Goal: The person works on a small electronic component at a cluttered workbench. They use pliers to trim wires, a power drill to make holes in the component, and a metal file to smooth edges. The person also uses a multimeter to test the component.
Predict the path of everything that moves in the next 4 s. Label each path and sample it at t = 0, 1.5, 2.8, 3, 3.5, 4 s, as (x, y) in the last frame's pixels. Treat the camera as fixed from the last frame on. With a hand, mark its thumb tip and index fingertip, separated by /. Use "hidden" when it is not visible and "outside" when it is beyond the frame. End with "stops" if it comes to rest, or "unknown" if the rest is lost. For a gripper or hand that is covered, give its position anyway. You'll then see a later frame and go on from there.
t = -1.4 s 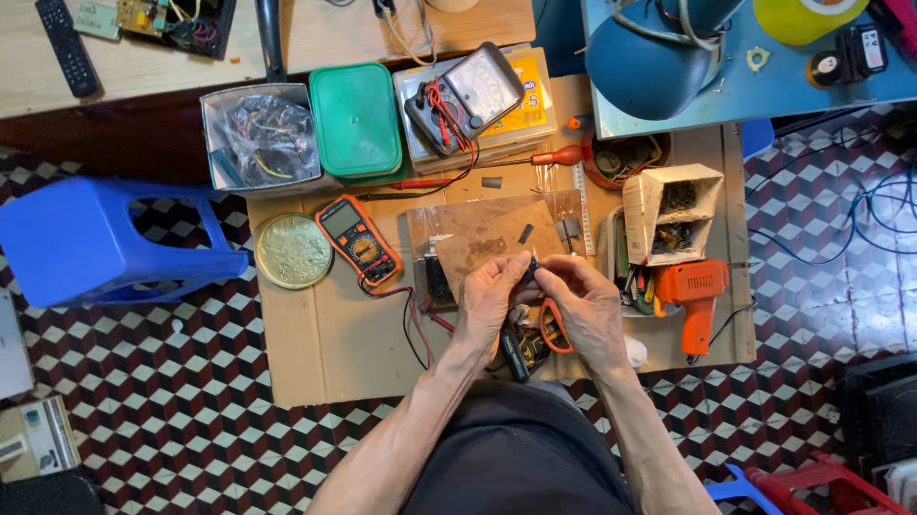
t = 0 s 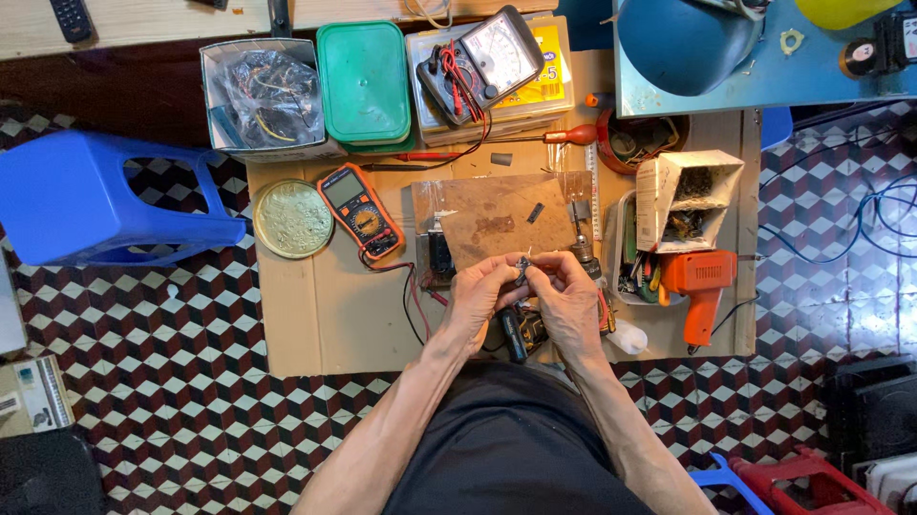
small black electronic component: (523, 269) (499, 251) (514, 245) stops
small flat black strip: (536, 213) (536, 213) (516, 239) stops
orange-handled scissors: (596, 298) (553, 309) (584, 302) stops
left hand: (513, 269)/(523, 261) (488, 244)/(488, 246) (500, 249)/(496, 243) (501, 252)/(495, 245) stops
right hand: (530, 269)/(533, 263) (548, 268)/(541, 267) (526, 246)/(522, 248) (522, 247)/(521, 250) (519, 251)/(524, 253) (522, 275)/(529, 256)

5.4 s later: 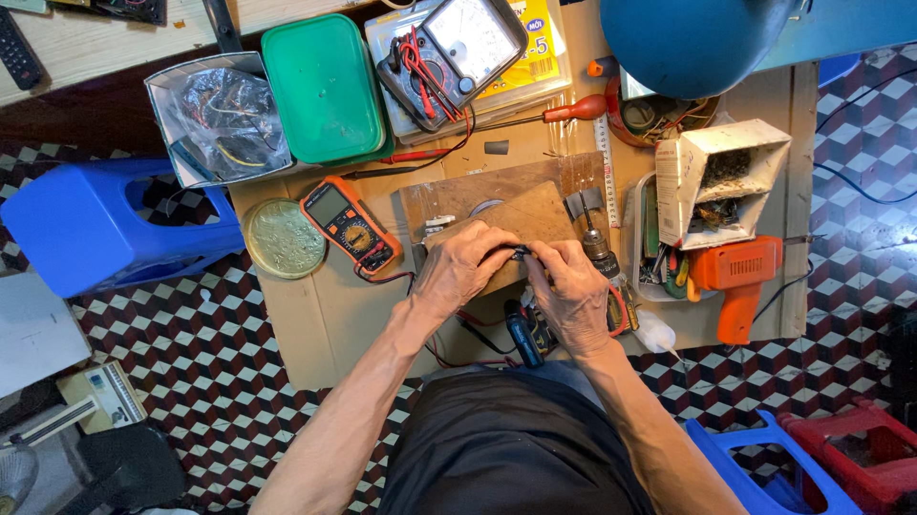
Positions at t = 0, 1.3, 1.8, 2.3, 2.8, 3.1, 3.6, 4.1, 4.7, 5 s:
orange-handled scissors: (613, 305) (584, 290) (592, 280) (573, 267) (515, 244) (528, 247) stops
orange soldering gun: (736, 275) (736, 275) (736, 275) (736, 275) (736, 275) (736, 275) (718, 243) (770, 237) (725, 237) (749, 232)
white two-compartment parts box: (721, 183) (721, 183) (721, 183) (721, 183) (721, 183) (721, 183) (720, 168) (663, 162) (784, 123) (786, 123)
left hand: (510, 255)/(511, 239) (522, 295)/(523, 297) (529, 315)/(532, 319) (563, 287)/(553, 289) (508, 266)/(513, 257) (557, 312)/(561, 288) (641, 199)/(618, 173) (601, 177)/(588, 179) (712, 143)/(698, 132) (698, 176)/(687, 141)
right hand: (529, 260)/(536, 244) (598, 318)/(593, 307) (640, 405)/(638, 386) (724, 380)/(738, 345) (679, 370)/(668, 346) (650, 376)/(641, 358) (674, 286)/(708, 276) (733, 283)/(754, 264) (715, 294)/(725, 255) (728, 285)/(724, 263)

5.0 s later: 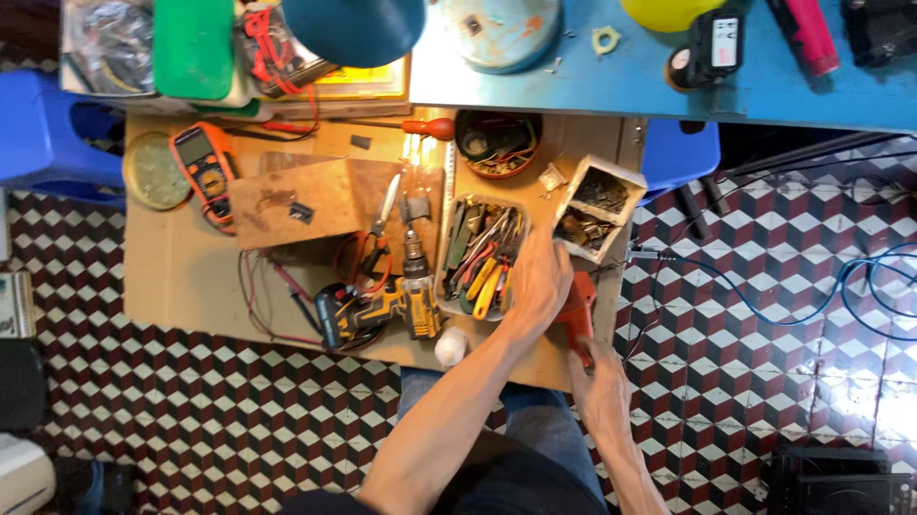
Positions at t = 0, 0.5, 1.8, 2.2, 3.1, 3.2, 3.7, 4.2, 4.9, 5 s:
blue desk lamp: (354, 21) (354, 21) (354, 21) (354, 21) (372, 3) (366, 20) (372, 4) outside stops
teal drill bit case: (460, 243) (460, 243) (461, 255) (476, 210) (517, 71) (518, 59) (519, 0) (491, 209) (302, 292) (275, 304)
small teal case cap: hidden hidden hidden hidden hidden hidden hidden hidden (403, 247) (387, 256)
left hand: (556, 245)/(552, 211) (471, 271)/(467, 263) (419, 238)/(419, 214) outside (452, 11)/outside (445, 15)/outside (442, 11)/outside outside (396, 272)/(379, 252) (376, 284)/(361, 261)
right hand: (572, 355)/(578, 335) (494, 280)/(509, 288) (532, 245)/(533, 245) (563, 184)/(555, 179) (502, 90)/(572, 34) (491, 90)/(563, 29) (489, 102)/(549, 39) (543, 132)/(552, 120) (412, 228)/(400, 214) (401, 236)/(391, 225)

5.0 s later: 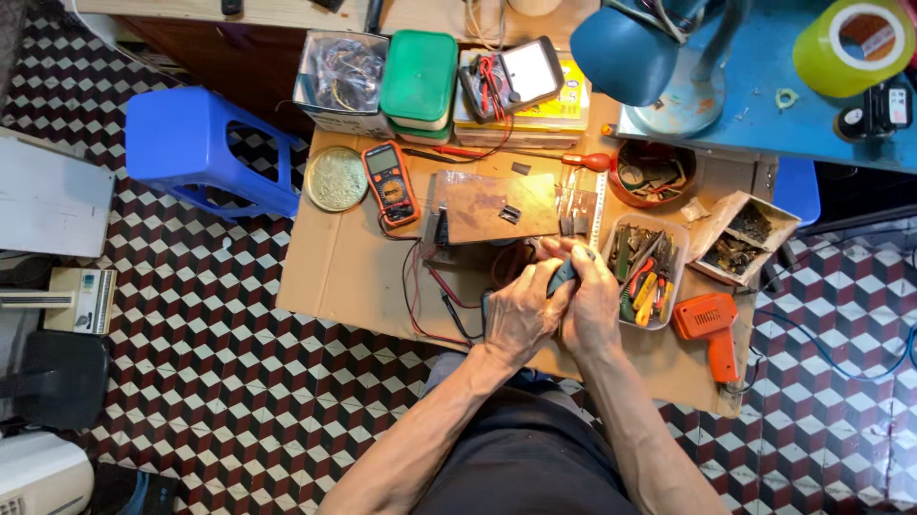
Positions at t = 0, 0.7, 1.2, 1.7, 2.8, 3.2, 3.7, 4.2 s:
teal drill bit case: (560, 278) (408, 255) (385, 243) (609, 252) (566, 276) (543, 283) (542, 287) (532, 290)
small teal case cap: (570, 265) (479, 271) (441, 274) (409, 277) stops
left hand: (571, 285)/(557, 266) (422, 256)/(415, 236) (398, 247)/(397, 227) (576, 208)/(605, 220) (579, 248)/(585, 248) (560, 266)/(561, 267) (557, 272)/(557, 276) (552, 268)/(554, 274)
right hand: (580, 250)/(564, 242) (489, 256)/(495, 254) (419, 280)/(426, 253) (635, 271)/(644, 258) (581, 298)/(586, 289) (579, 261)/(574, 262) (592, 252)/(586, 256) (595, 252)/(580, 250)

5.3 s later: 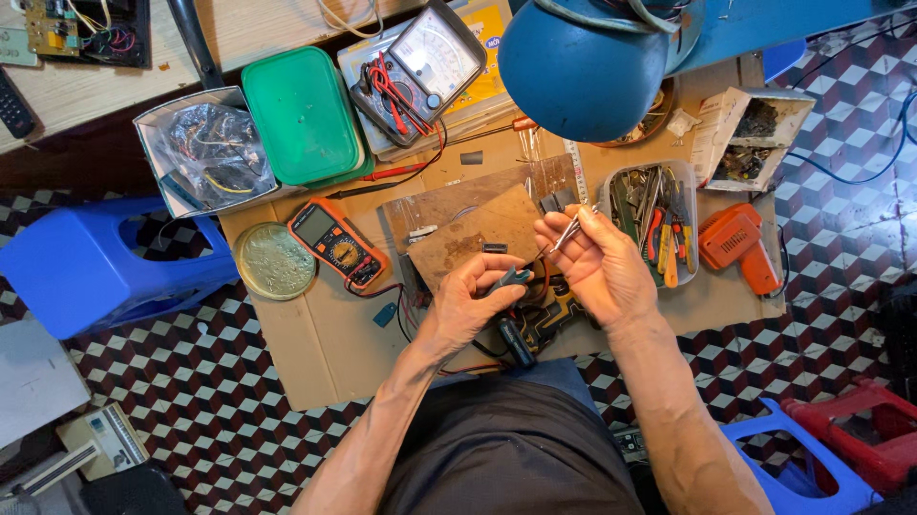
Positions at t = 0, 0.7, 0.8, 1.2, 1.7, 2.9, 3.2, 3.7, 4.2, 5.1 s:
teal drill bit case: (502, 285) (452, 273) (470, 269) (519, 271) (494, 276) (487, 280) (486, 281) (486, 277) (491, 272) (486, 291)
bunch of metal drill bits: (569, 232) (617, 255) (597, 255) (547, 263) (527, 269) (545, 245) (557, 248) (559, 242) (552, 236) (577, 236)
left hand: (517, 292)/(519, 265) (456, 273)/(465, 248) (470, 273)/(480, 242) (517, 288)/(527, 244) (490, 295)/(493, 252) (508, 280)/(501, 263) (506, 282)/(500, 263) (506, 265)/(510, 268) (505, 256)/(512, 260) (493, 245)/(513, 254)
right hand: (589, 213)/(573, 211) (625, 237)/(614, 232) (606, 229)/(591, 230) (555, 239)/(536, 237) (527, 244)/(507, 249) (528, 254)/(524, 246) (540, 244)/(534, 235) (545, 237)/(537, 226) (541, 234)/(530, 239) (585, 201)/(570, 214)

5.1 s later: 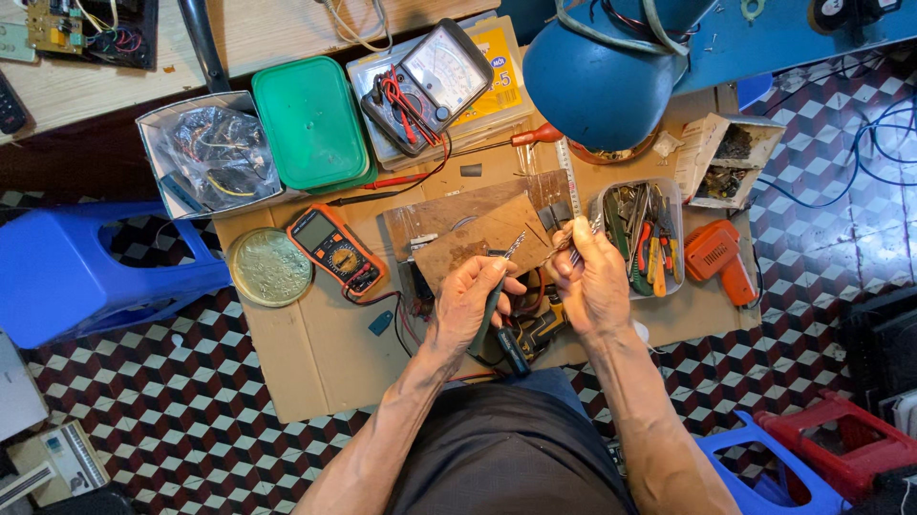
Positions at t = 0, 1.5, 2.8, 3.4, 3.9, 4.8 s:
teal drill bit case: (489, 305) (467, 310) (436, 280) (412, 264) (433, 266) (495, 292)
bunch of metal drill bits: (576, 253) (591, 242) (518, 220) (551, 286) (562, 279) (589, 261)
single thin drill bit: (536, 233) (536, 233) hidden (535, 259) (432, 259) (457, 236)
left hand: (497, 260)/(514, 269) (469, 259)/(488, 269) (424, 245)/(442, 250) (397, 233)/(415, 234) (412, 236)/(418, 228) (463, 254)/(464, 246)
right hand: (584, 220)/(570, 232) (580, 221)/(567, 224) (523, 230)/(537, 231) (530, 259)/(529, 255) (473, 265)/(454, 265) (635, 211)/(594, 210)

